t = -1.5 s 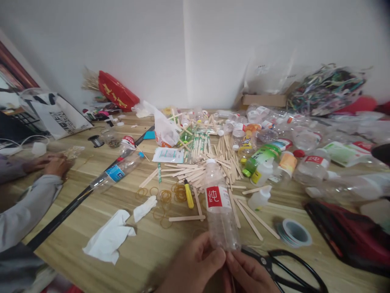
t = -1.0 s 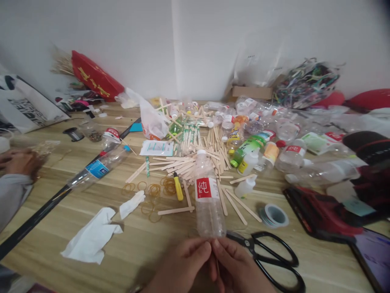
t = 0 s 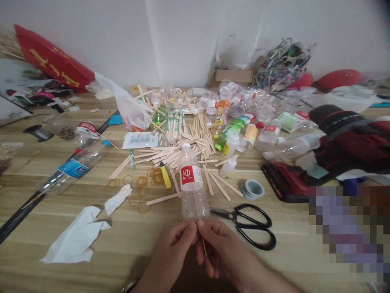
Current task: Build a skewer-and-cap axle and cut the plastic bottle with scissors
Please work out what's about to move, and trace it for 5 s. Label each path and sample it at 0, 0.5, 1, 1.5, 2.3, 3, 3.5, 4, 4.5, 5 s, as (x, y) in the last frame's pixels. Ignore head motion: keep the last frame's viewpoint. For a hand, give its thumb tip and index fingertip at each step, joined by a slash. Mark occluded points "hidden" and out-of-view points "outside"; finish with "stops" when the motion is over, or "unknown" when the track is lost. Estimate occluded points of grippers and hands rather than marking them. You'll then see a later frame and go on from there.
red-label clear bottle with skewer: (192, 184) (187, 189) (180, 184) (167, 178) (141, 175) stops
black scissors: (245, 222) (245, 222) (245, 222) (245, 222) (245, 222) (250, 224) hidden hidden (237, 245) (248, 210)
thin wire piece: hidden hidden (195, 224) (192, 217) (206, 217) (217, 224) (212, 217) (207, 210) (202, 207) (199, 228)
left hand: (200, 220)/(197, 248) (196, 227)/(197, 257) (180, 226)/(183, 231) (170, 215)/(172, 221) (180, 229)/(186, 217) (199, 230)/(198, 239) (197, 213)/(198, 226) (201, 211)/(203, 218) (190, 211)/(198, 210) (178, 233)/(189, 227)
right hand: (195, 217)/(193, 245) (192, 229)/(185, 256) (193, 226)/(197, 250) (206, 201)/(206, 216) (222, 233)/(221, 247) (264, 234)/(246, 216) unknown

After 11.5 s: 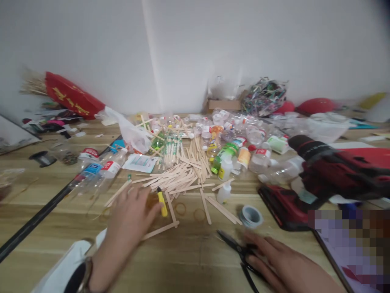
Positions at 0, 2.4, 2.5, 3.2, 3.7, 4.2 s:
red-label clear plastic bottle: (260, 160) hidden (258, 161) (191, 186) (154, 229) (157, 229)
white bottle cap: hidden hidden hidden (175, 125) (140, 169) (144, 175)
tall white glue bottle with yellow label: (225, 167) (225, 167) (225, 167) (216, 176) (209, 183) hidden

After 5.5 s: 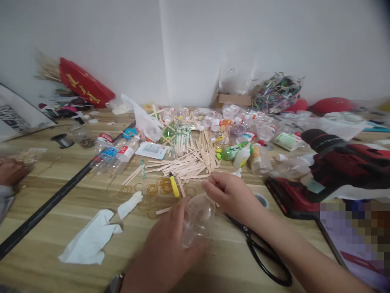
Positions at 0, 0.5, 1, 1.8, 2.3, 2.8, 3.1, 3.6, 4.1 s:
black scissors: (259, 247) (259, 247) (259, 247) (259, 247) (262, 247) (265, 247) (258, 270) (233, 263) (236, 270)
red-label clear plastic bottle: (196, 218) (162, 276) (164, 267) (165, 258) (175, 272) (175, 265) (172, 265) (173, 267) (177, 275)
white bottle cap: hidden (215, 206) (202, 197) stops
left hand: (199, 241)/(194, 200) (172, 265)/(202, 267) unknown
right hand: (202, 182)/(217, 195) (211, 201)/(207, 203) (203, 201)/(204, 199) (210, 202)/(201, 189) (232, 230)/(219, 219) (266, 253)/(253, 227) (241, 267)/(238, 232) (219, 279)/(219, 238) (219, 291)/(218, 244)

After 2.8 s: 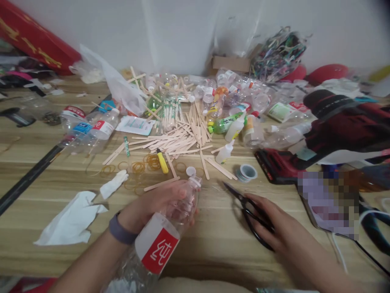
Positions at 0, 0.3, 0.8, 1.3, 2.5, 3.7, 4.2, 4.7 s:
black scissors: (251, 212) (244, 233) (221, 228) (223, 235) (225, 245) (229, 233) (224, 228) (224, 231)
red-label clear plastic bottle: (161, 240) (158, 240) (159, 242) (164, 248) (184, 233) (188, 216) (173, 237) (174, 241)
left hand: (189, 192)/(197, 191) (192, 196)/(194, 193) (194, 207)/(189, 192) (195, 215)/(187, 191) (194, 232)/(189, 201) (198, 207)/(195, 186) (196, 204)/(190, 186) (199, 208)/(192, 189)
right hand: (251, 216)/(241, 195) (228, 231)/(227, 201) (207, 243)/(208, 208) (207, 254)/(207, 213) (208, 267)/(206, 227) (224, 239)/(205, 215) (205, 237)/(208, 208) (209, 238)/(202, 216)

